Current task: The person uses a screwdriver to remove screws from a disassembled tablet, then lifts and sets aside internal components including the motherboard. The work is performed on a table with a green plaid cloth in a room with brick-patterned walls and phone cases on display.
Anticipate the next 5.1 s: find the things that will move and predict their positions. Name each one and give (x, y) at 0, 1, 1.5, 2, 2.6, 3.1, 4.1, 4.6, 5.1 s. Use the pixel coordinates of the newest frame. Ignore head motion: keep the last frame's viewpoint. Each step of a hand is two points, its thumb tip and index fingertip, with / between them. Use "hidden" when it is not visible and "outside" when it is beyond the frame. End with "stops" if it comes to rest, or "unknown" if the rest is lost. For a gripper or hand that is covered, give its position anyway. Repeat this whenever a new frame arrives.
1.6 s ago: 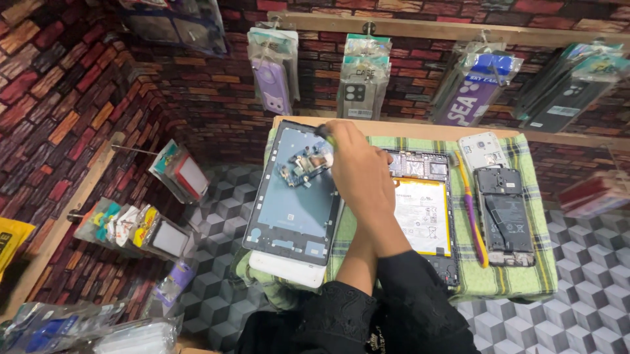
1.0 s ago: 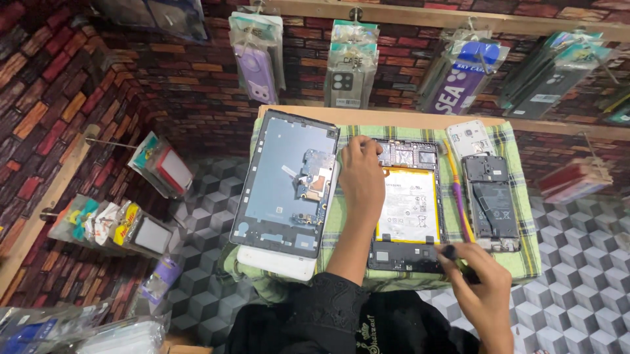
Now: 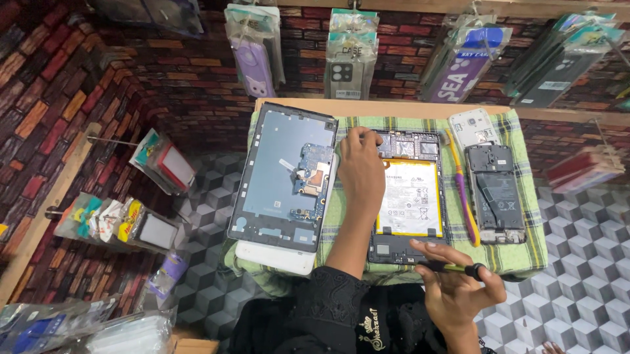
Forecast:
right hand: (421, 262)/(470, 263) (422, 264)/(469, 270) (423, 264)/(467, 273) (422, 265)/(467, 275) (422, 272)/(458, 275) (439, 270)/(477, 264) (431, 269)/(478, 265) (435, 275)/(470, 271) (430, 276)/(469, 269)

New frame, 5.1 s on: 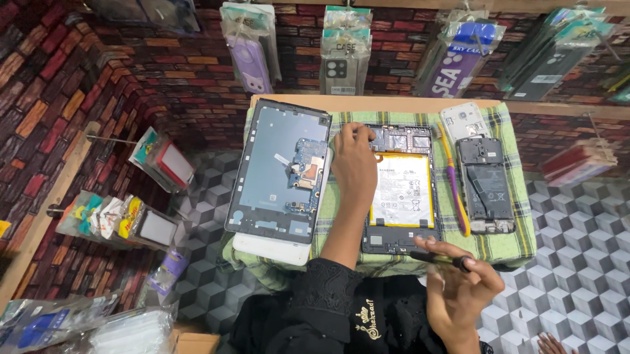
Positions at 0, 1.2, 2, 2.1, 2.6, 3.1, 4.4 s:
black and green screwdriver: (437, 259) (509, 272) (486, 291) (490, 293) (489, 290) (478, 256) (441, 239)
blue tablet motherboard: (307, 167) (307, 167) (307, 167) (307, 167) (311, 152) stops
left hand: (366, 147)/(370, 137) (405, 186)/(407, 171) (383, 259)/(384, 252) (348, 237)/(350, 232) (308, 197)/(308, 191) (323, 208)/(328, 194) (399, 214)/(395, 191)
right hand: (424, 267)/(462, 259) (478, 265)/(549, 286) (457, 286)/(546, 303) (462, 287)/(547, 305) (462, 287)/(538, 298) (449, 259)/(512, 255) (424, 248)/(461, 235)

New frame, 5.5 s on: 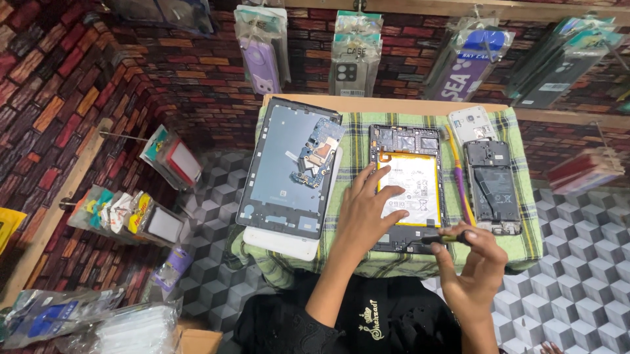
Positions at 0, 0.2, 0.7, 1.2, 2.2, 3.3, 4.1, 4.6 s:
black and green screwdriver: (445, 238) (445, 237) (453, 236) (447, 237) (449, 239) (478, 239) (489, 253) (456, 251)
left hand: (405, 215)/(401, 194) (405, 216)/(401, 194) (405, 215)/(401, 193) (406, 214)/(402, 193) (406, 215)/(402, 194) (415, 239)/(417, 222) (352, 216)/(350, 210) (334, 205)/(336, 199)
right hand: (434, 246)/(471, 232) (438, 246)/(473, 234) (448, 246)/(481, 228) (434, 247)/(473, 234) (436, 244)/(474, 235) (467, 242)/(517, 250) (477, 255)/(528, 263) (446, 258)/(491, 253)

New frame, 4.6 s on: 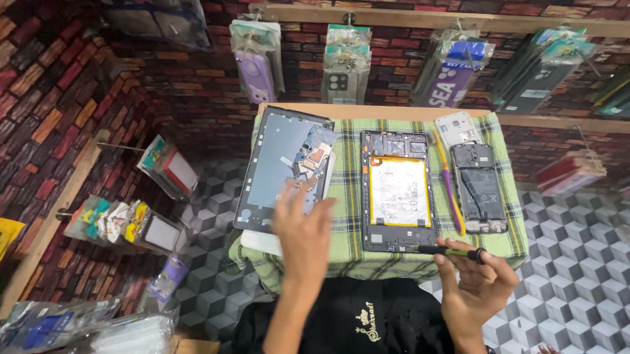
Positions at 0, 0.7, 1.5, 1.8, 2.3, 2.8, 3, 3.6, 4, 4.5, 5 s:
black and green screwdriver: (449, 252) (403, 249) (394, 245) (395, 242) (396, 239) (394, 238) (396, 236) (425, 234) (400, 235) (400, 235) (387, 233)
left hand: (329, 209)/(332, 203) (397, 222)/(398, 199) (399, 220)/(399, 195) (398, 219)/(398, 196) (397, 218)/(397, 196) (397, 217)/(397, 196) (394, 216)/(396, 195) (395, 205)/(394, 192) (392, 210)/(395, 194) stops
right hand: (439, 259)/(481, 252) (397, 257)/(428, 246) (388, 253)/(410, 239) (389, 251)/(415, 237) (393, 247)/(414, 233) (387, 248)/(415, 232) (394, 249)/(417, 229) (407, 243)/(449, 229) (390, 244)/(421, 229) (389, 244)/(418, 227) (384, 244)/(399, 224)

